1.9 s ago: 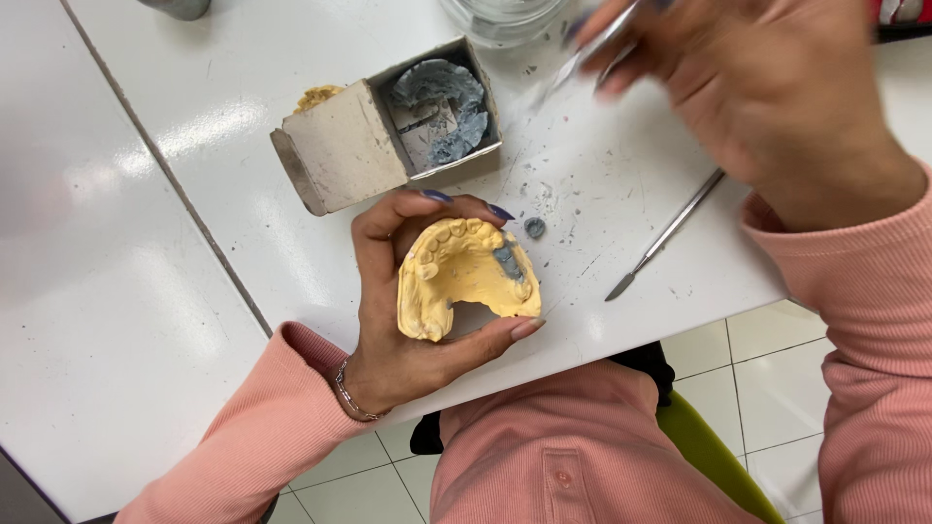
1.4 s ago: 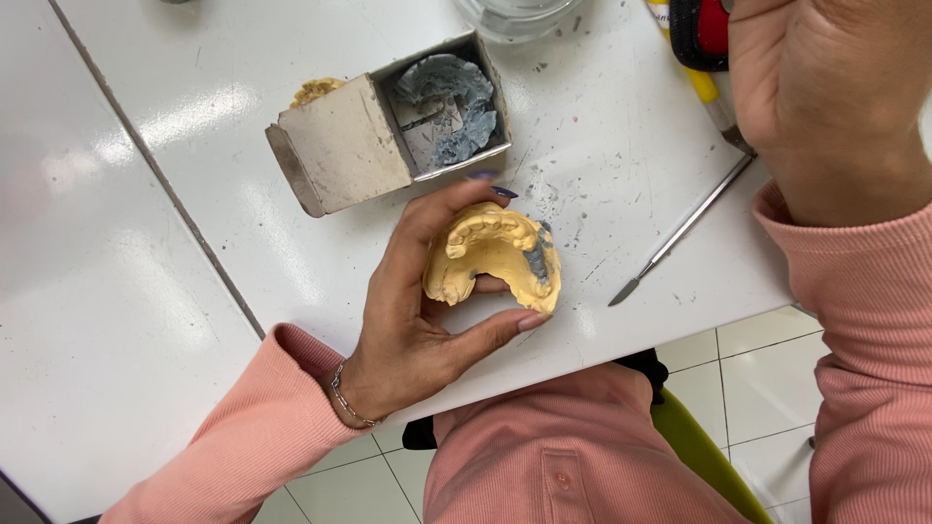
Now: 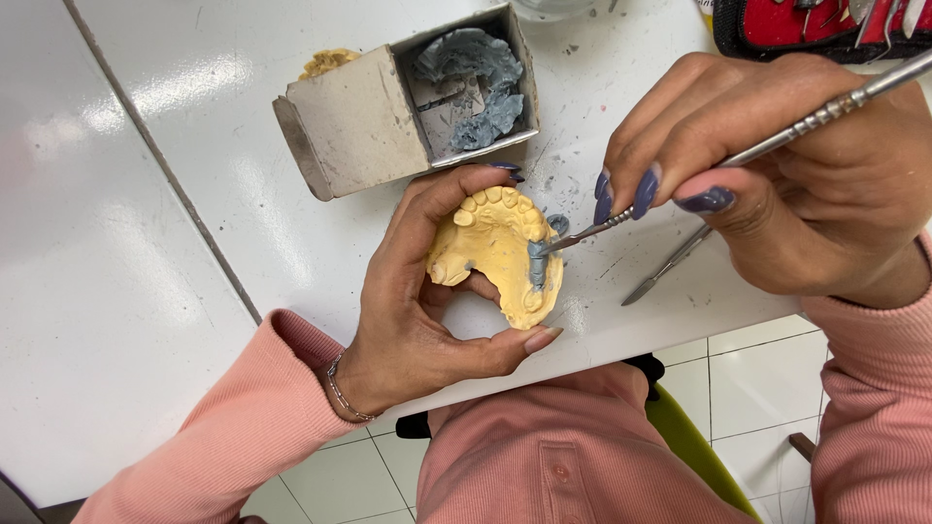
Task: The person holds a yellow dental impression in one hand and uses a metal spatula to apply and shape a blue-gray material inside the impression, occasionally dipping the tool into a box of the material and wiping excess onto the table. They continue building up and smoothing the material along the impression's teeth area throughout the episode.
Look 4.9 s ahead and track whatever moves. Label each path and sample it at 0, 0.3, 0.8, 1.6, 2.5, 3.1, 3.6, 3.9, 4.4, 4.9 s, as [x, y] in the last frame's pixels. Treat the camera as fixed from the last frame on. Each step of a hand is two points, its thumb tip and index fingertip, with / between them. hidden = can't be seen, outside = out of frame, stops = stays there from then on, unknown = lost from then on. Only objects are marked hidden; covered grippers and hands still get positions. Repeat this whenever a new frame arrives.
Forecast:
yellow dental cast: [498, 253] [496, 255] [492, 256] [488, 255] [486, 254] [491, 260] [496, 287] [432, 238] [473, 258] [483, 258]
metal wax spatula with ridged grip: [772, 143] [770, 146] [770, 151] [765, 152] [778, 89] [694, 86] [642, 84] [617, 82] [605, 74] [601, 78]
left hand: [546, 338]/[495, 180] [544, 339]/[493, 182] [541, 341]/[490, 184] [533, 340]/[483, 185] [534, 337]/[480, 189] [534, 345]/[484, 202] [529, 361]/[476, 224] [503, 304]/[403, 180] [531, 324]/[463, 200] [534, 317]/[472, 196]
right hand: [689, 185]/[677, 160] [683, 189]/[672, 162] [679, 197]/[668, 177] [667, 193]/[663, 180] [742, 107]/[730, 96] [789, 20]/[759, 22] [764, 6]/outside [602, 101]/[586, 32] [583, 105]/[589, 61] [589, 107]/[587, 69]

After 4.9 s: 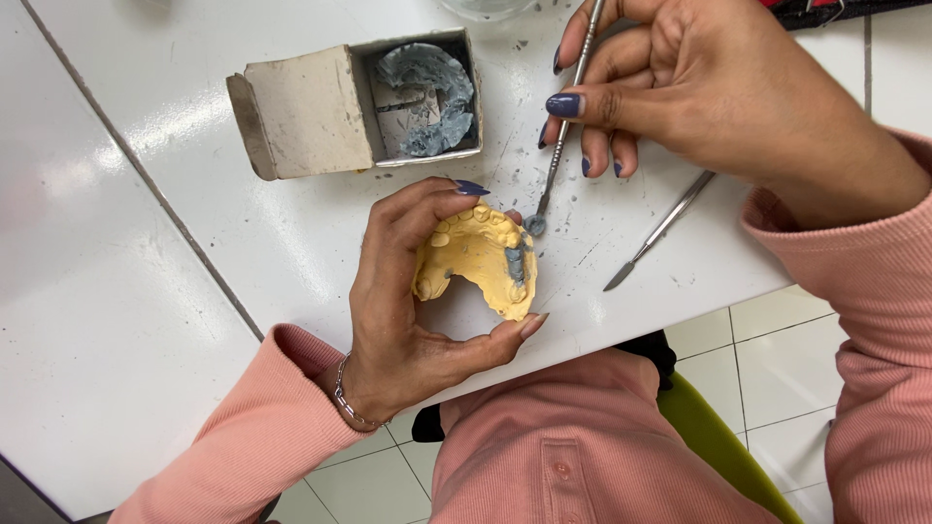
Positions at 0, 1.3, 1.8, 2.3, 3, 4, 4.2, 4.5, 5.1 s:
yellow dental cast: [478, 259] [480, 252] [517, 269] [505, 267] [512, 276] [512, 271] [510, 274] [510, 272] [495, 273]
metal wax spatula with ridged grip: [580, 73] hidden hidden hidden [729, 126] [743, 125] [740, 131] [735, 128] [773, 51]
left hand: [534, 314]/[460, 199] [541, 329]/[453, 203] [553, 364]/[498, 212] [531, 359]/[475, 212] [542, 370]/[480, 218] [543, 365]/[479, 217] [541, 367]/[478, 216] [538, 366]/[477, 216] [530, 353]/[468, 218]
right hand: [571, 103]/[566, 66] outside unknown

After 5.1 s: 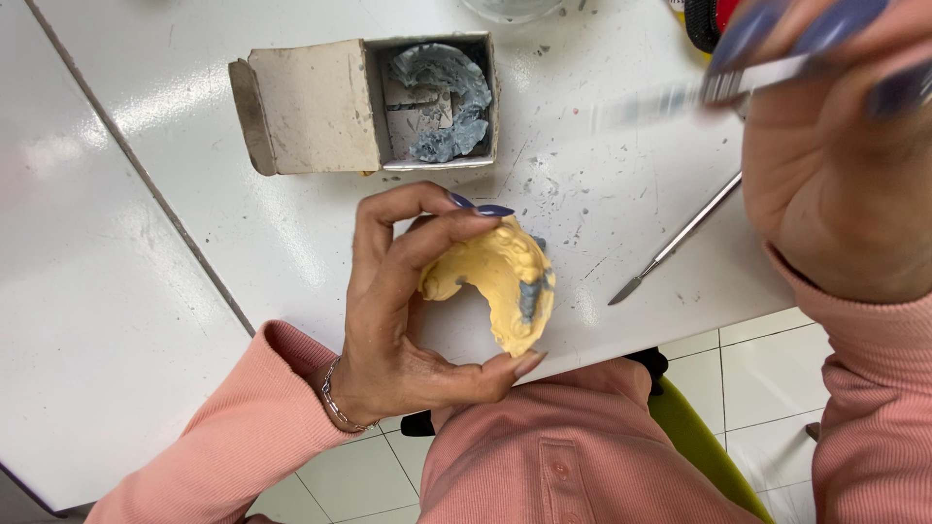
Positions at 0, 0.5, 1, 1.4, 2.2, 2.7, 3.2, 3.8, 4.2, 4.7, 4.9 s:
yellow dental cast: [495, 278] [495, 305] [493, 298] [489, 278] [410, 315] [433, 296] [434, 293] [459, 286] [461, 285] [471, 278] [506, 316]
metal wax spatula with ridged grip: [786, 70] hidden hidden hidden [632, 48] [589, 89] [583, 76] [567, 78] [567, 77] hidden hidden
left hand: [526, 359]/[470, 222] [437, 363]/[496, 199] [441, 355]/[488, 192] [435, 353]/[483, 176] [321, 398]/[426, 205] [349, 363]/[451, 191] [350, 358]/[452, 191] [378, 341]/[470, 177] [386, 342]/[469, 181] [402, 338]/[465, 171] [449, 366]/[517, 218]
right hand: [796, 97]/[750, 94] outside outside/[720, 33] outside/[726, 30] [641, 36]/[609, 66] [576, 112]/[560, 90] [569, 92]/[555, 61] [554, 98]/[557, 79] [556, 103]/[547, 83] outside outside

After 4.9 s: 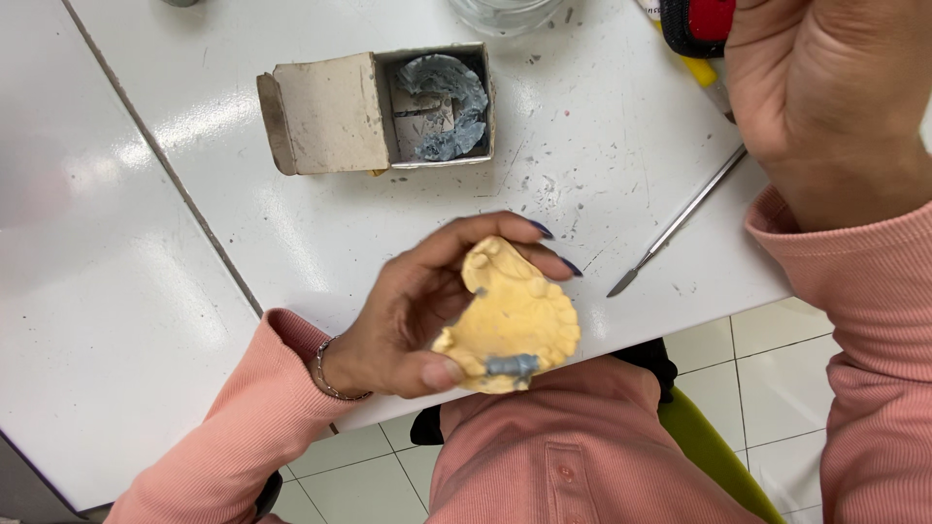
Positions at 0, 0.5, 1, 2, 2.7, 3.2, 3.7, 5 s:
yellow dental cast: [510, 316] [510, 281] [507, 259] [517, 256] [515, 257] [510, 259] [505, 261] [501, 266]
metal wax spatula with ridged grip: hidden hidden [738, 236] [746, 258] [754, 263] [753, 256] [745, 262] [735, 258]
left hand: [453, 363]/[522, 221] [465, 326]/[516, 189] [442, 302]/[488, 158] [457, 315]/[488, 164] [454, 313]/[489, 157] unknown
right hand: outside outside [728, 247]/[740, 222] [708, 295]/[720, 280] [688, 280]/[740, 289] [676, 278]/[729, 283] [668, 272]/[730, 288] [688, 290]/[716, 274]

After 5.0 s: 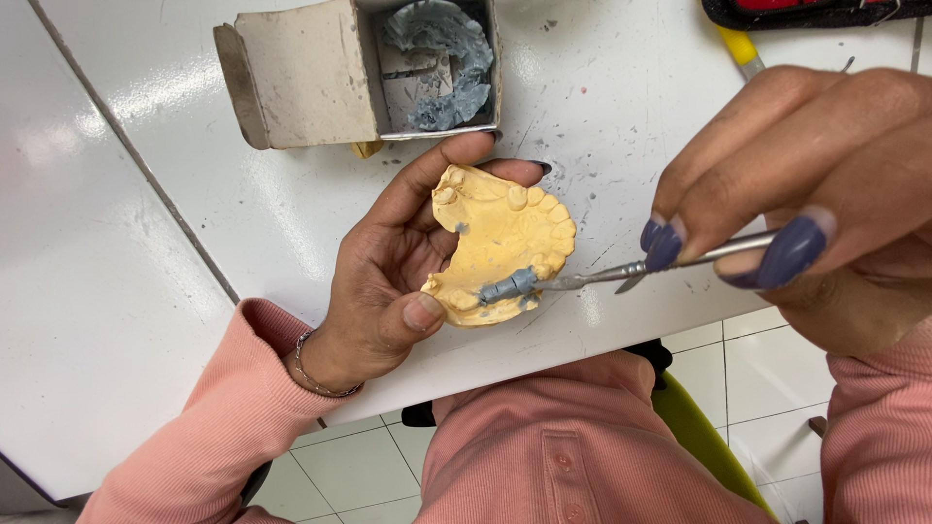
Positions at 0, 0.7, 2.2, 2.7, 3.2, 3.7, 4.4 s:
yellow dental cast: [501, 245] [498, 243] [479, 246] [467, 232] [467, 221] [469, 230] [469, 244]
metal wax spatula with ridged grip: [750, 243] [748, 246] hidden hidden hidden outside outside
left hand: [434, 299]/[477, 132] [426, 298]/[476, 133] [416, 293]/[487, 142] [494, 331]/[435, 163] [416, 270]/[439, 167] [403, 248]/[447, 141] [402, 241]/[460, 173]
right hand: [697, 276]/[727, 259] [681, 294]/[712, 276] [795, 38]/[769, 49] [788, 35]/[760, 36] [786, 19]/[756, 13] [781, 7]/outside outside

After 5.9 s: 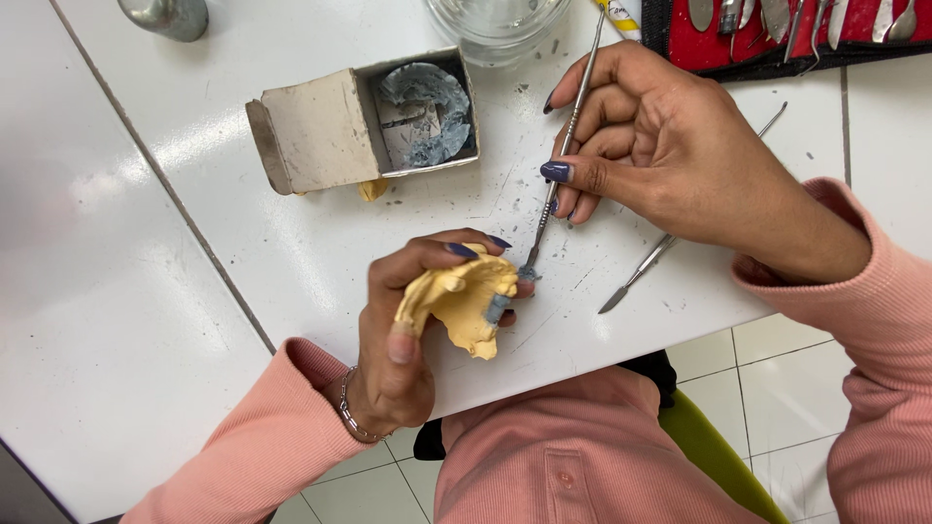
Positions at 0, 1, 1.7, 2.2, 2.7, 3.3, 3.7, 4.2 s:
yellow dental cast: [460, 298] [481, 318] [471, 277] [464, 256] stops
metal wax spatula with ridged grip: [571, 131] hidden hidden [715, 119] [728, 158] [730, 166] [724, 173] [725, 178]
left hand: [401, 324]/[447, 252] [432, 326]/[477, 274] [414, 304]/[445, 224] [386, 265]/[443, 188] stops
right hand: [565, 167]/[556, 110] outside outside [695, 147]/[688, 111] [681, 179]/[688, 136] [682, 185]/[688, 139] [675, 191]/[677, 144] [676, 204]/[676, 164]

